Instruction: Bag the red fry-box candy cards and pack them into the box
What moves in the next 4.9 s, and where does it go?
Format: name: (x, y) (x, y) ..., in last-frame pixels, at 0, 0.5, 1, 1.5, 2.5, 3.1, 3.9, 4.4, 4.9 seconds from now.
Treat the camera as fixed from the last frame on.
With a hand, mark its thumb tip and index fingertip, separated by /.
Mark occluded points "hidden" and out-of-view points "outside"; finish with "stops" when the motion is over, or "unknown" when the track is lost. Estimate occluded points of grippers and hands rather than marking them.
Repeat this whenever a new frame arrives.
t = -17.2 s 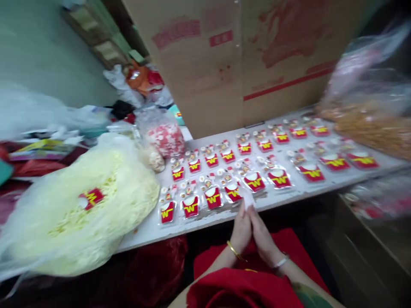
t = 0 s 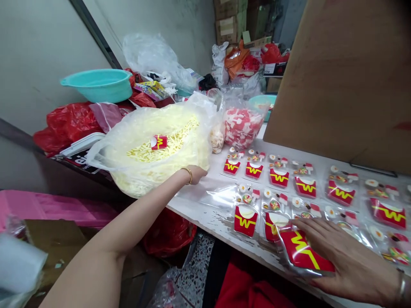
red fry-box candy card: (306, 248) (313, 253) (299, 244) (274, 221) (285, 231) (286, 231) (295, 225) (297, 220) (298, 218)
clear plastic bag: hidden hidden hidden hidden (244, 196) (253, 190) (262, 187) (266, 207) (270, 205)
left hand: (196, 181)/(203, 179) (220, 168)/(225, 166) (227, 189)/(226, 191) (244, 193)/(241, 195) (272, 219)/(277, 212) (268, 218)/(267, 213) (267, 214)/(263, 219) (299, 237)/(292, 239) (296, 227)/(294, 212)
right hand: (312, 272)/(292, 226) (321, 276)/(306, 231) (305, 266)/(292, 222) (278, 242)/(266, 201) (289, 251)/(280, 209) (289, 252)/(283, 211) (295, 243)/(291, 205) (296, 232)/(297, 202) (304, 231)/(299, 205)

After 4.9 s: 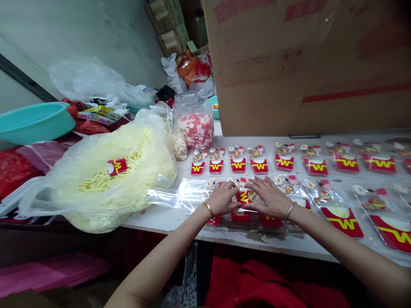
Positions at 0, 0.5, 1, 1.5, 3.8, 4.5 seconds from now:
red fry-box candy card: (243, 198) (245, 200) (246, 199) (253, 198) hidden hidden
clear plastic bag: (222, 195) (225, 196) (227, 195) (237, 195) hidden hidden
left hand: (242, 206)/(241, 194) (244, 208)/(246, 192) (243, 207)/(246, 193) (246, 199)/(241, 196) (184, 189)/(183, 188) (184, 200)/(184, 203)
right hand: (248, 207)/(245, 187) (250, 205)/(246, 191) (252, 201)/(252, 184) (288, 196)/(286, 192) (269, 201)/(262, 192) (220, 216)/(194, 210)

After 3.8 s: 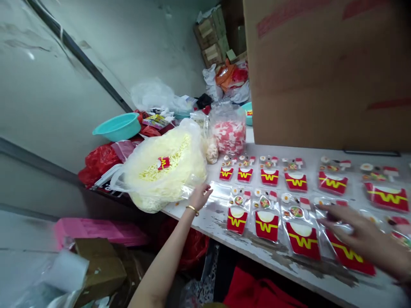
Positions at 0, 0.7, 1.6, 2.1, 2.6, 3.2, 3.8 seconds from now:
red fry-box candy card: (237, 218) (237, 218) (218, 216) (216, 217) (213, 218) (208, 218) (213, 219)
clear plastic bag: hidden hidden (178, 207) (177, 211) (178, 214) (171, 224) (181, 240)
left hand: (212, 190)/(211, 189) (211, 200)/(211, 203) (197, 206)/(198, 210) (202, 210)/(203, 207) (195, 217)/(195, 212) (199, 231)/(200, 236) (202, 228)/(203, 217)
right hand: (300, 223)/(294, 210) (244, 223)/(220, 211) (218, 227)/(204, 201) (216, 229)/(204, 204) (209, 232)/(203, 206) (202, 230)/(201, 206) (220, 209)/(231, 196)

